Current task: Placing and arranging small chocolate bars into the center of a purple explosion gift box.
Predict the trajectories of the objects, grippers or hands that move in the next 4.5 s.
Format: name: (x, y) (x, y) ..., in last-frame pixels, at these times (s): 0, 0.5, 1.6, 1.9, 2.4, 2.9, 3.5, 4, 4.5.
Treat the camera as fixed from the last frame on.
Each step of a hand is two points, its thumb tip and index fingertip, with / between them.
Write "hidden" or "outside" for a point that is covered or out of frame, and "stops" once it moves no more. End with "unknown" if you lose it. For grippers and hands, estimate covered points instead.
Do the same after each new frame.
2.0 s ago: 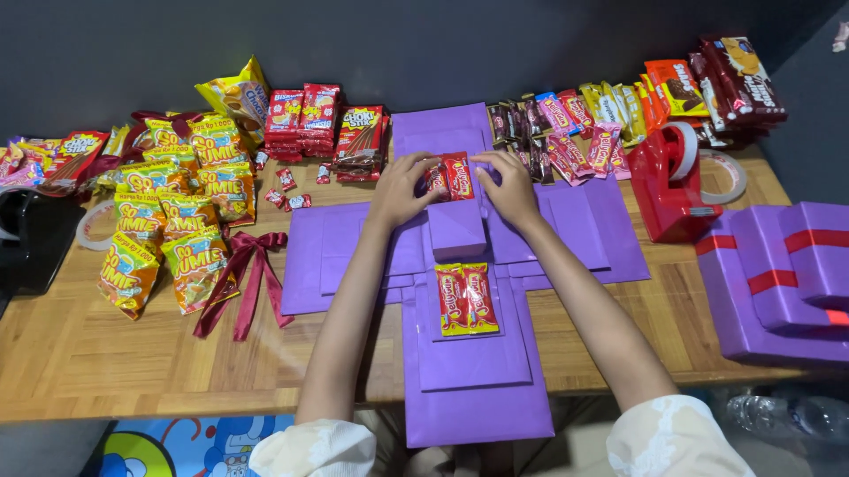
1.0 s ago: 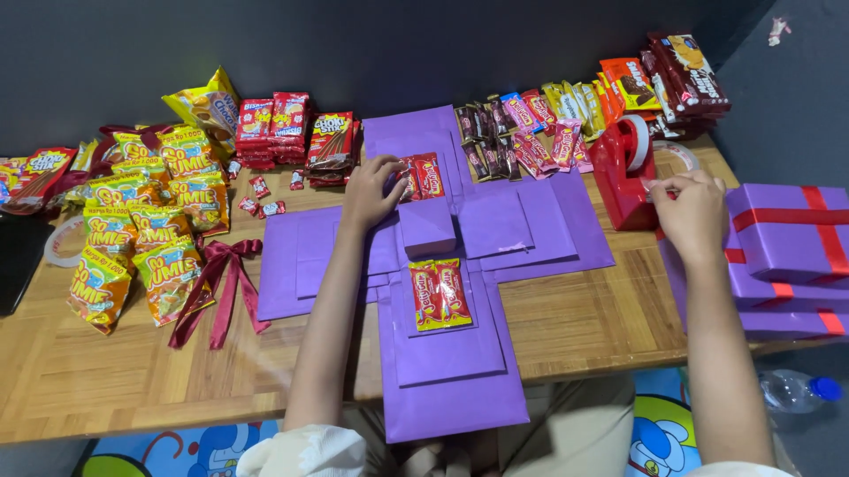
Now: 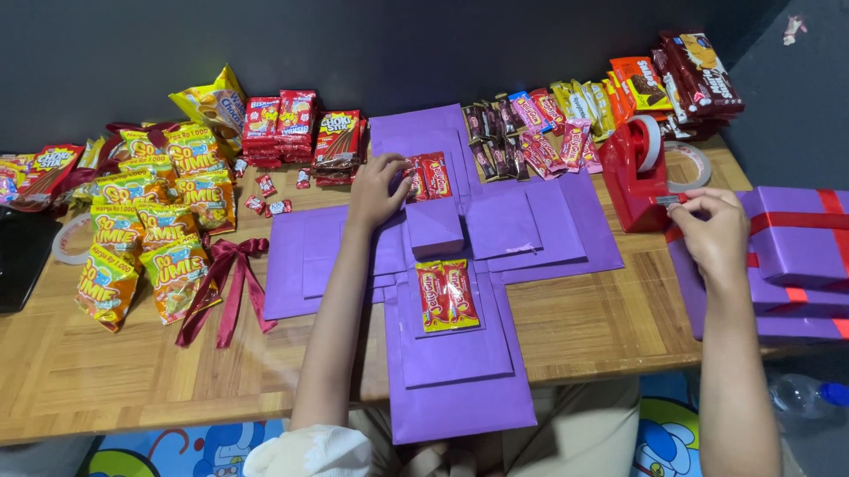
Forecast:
strip of clear tape: (667, 200) (672, 205) (430, 159) (416, 150) (422, 161) (419, 161) (419, 165) stops
left hand: (410, 179)/(408, 168) (409, 178)/(407, 167) (404, 173)/(404, 165) (406, 166)/(404, 149) (418, 176)/(414, 173) (392, 163)/(408, 157) (402, 169)/(417, 163) (422, 185)/(409, 150) (424, 192)/(415, 162)
right hand: (674, 210)/(677, 218) (669, 213)/(674, 219) (444, 162)/(456, 110) (456, 162)/(462, 109) (454, 171)/(430, 134) (431, 171)/(432, 150) (433, 168)/(434, 167) (444, 176)/(433, 148) (436, 190)/(432, 142)

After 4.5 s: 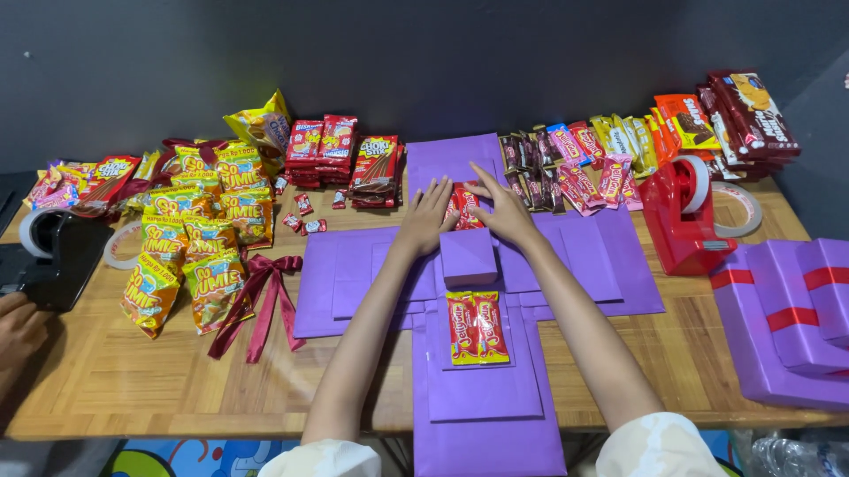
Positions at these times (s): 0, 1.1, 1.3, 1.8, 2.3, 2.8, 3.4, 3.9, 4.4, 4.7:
left hand: (460, 212)/(452, 182) (473, 223)/(464, 187) stops
right hand: (473, 211)/(471, 163) (465, 193)/(467, 193) (465, 198)/(468, 197) (467, 205)/(469, 202) (461, 207)/(468, 205) (458, 208)/(470, 205) (457, 210)/(468, 206) (460, 208)/(470, 205) (460, 208)/(481, 207) (466, 209)/(482, 207)

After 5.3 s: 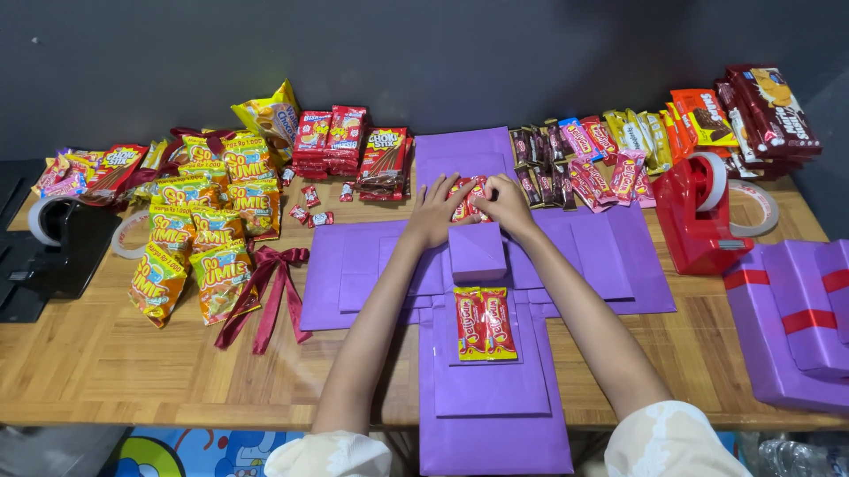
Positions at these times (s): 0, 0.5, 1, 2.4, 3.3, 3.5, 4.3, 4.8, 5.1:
left hand: (480, 217)/(474, 181) (479, 217)/(474, 182) (478, 216)/(472, 182) (462, 201)/(456, 173) (462, 197)/(476, 174) (464, 190)/(471, 165) (460, 198)/(471, 172) (454, 196)/(458, 180) (454, 194)/(457, 180)
right hand: (469, 202)/(489, 200) (467, 206)/(485, 201) (466, 208)/(475, 197) (461, 206)/(476, 199) (613, 161)/(609, 156) (724, 192)/(716, 186) (733, 218)/(737, 231) (726, 221)/(736, 229) (732, 216)/(739, 224)

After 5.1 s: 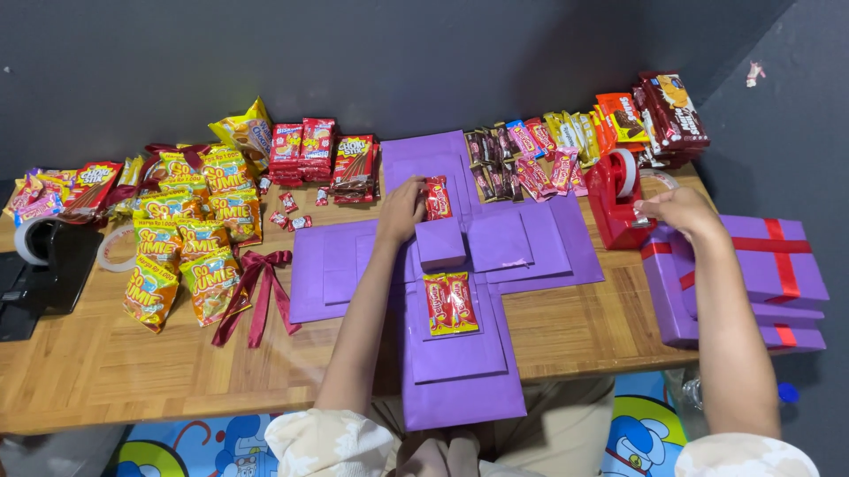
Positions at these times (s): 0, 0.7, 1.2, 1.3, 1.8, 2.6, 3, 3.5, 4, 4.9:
strip of clear tape: (635, 201) (635, 219) (639, 226) (642, 230) (560, 202) (432, 145) (428, 155) (432, 159) (453, 129) (433, 169)
left hand: (421, 201)/(423, 189) (421, 201)/(422, 189) (420, 198)/(421, 188) (420, 198)/(421, 187) (417, 198)/(423, 185) (391, 176)/(405, 168) (438, 161)/(417, 142) (430, 159)/(427, 158) (393, 144)/(414, 133) (415, 185)/(415, 173)
right hand: (640, 208)/(646, 214) (641, 228)/(648, 239) (640, 232)/(645, 236) (641, 238)/(645, 244) (557, 212)/(556, 204) (439, 151)/(435, 139) (446, 160)/(437, 108) (446, 164)/(430, 133) (457, 135)/(454, 119) (454, 156)/(454, 156)

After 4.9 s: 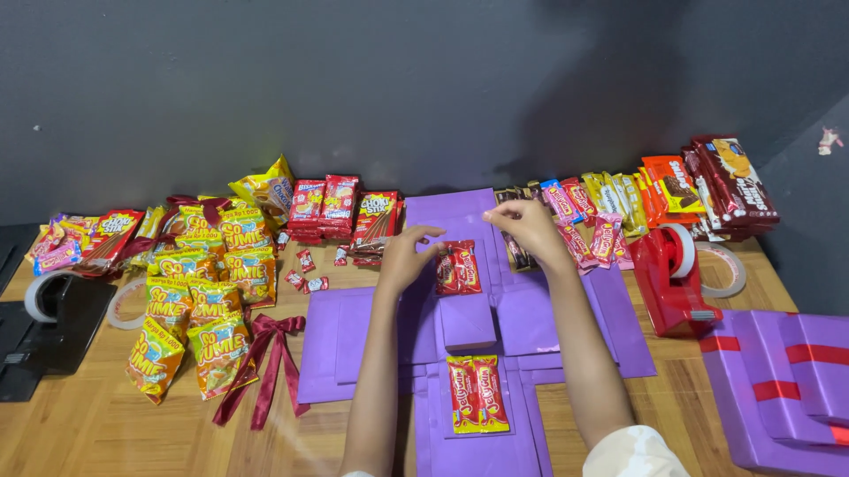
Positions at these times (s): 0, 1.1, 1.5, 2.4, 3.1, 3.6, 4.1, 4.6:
strip of clear tape: (464, 232) (475, 255) (475, 260) stops
left hand: (443, 248)/(444, 233) (461, 251)/(459, 256) (462, 253)/(460, 254) (471, 260)/(462, 257) stops
right hand: (489, 221)/(489, 220) (482, 255)/(484, 258) (484, 256)/(486, 260) (485, 259)/(488, 264) (480, 264)/(487, 268) (479, 265)/(490, 269) stops

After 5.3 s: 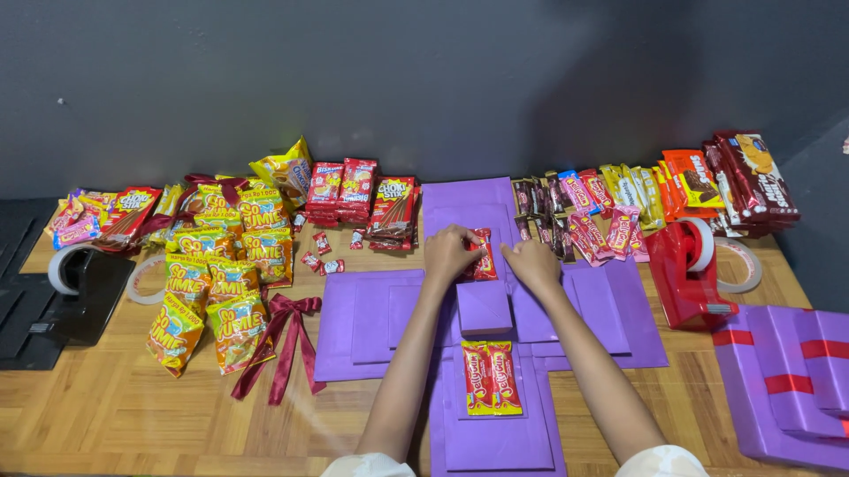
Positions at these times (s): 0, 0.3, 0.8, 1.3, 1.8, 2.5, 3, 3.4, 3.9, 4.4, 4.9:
strip of clear tape: hidden hidden hidden hidden hidden (720, 281) (725, 294) (730, 305) (740, 311) (741, 325) (564, 255)
left hand: (482, 253)/(475, 247) (482, 253)/(474, 247) (458, 262)/(473, 249) (450, 267)/(465, 245) (451, 271)/(467, 249) (450, 274)/(464, 249) (449, 276)/(464, 249) (448, 276)/(464, 249) (450, 277)/(465, 250) (449, 278)/(461, 246) (446, 274)/(444, 228)
right hand: (499, 249)/(514, 268) (496, 255)/(512, 273) (503, 261)/(517, 273) (507, 264)/(516, 271) (683, 261)/(681, 267) (727, 285)/(729, 293) (735, 300)/(741, 311) (734, 311)/(736, 318) (734, 312)/(737, 319) (722, 327)/(727, 333) (566, 260)/(561, 256)

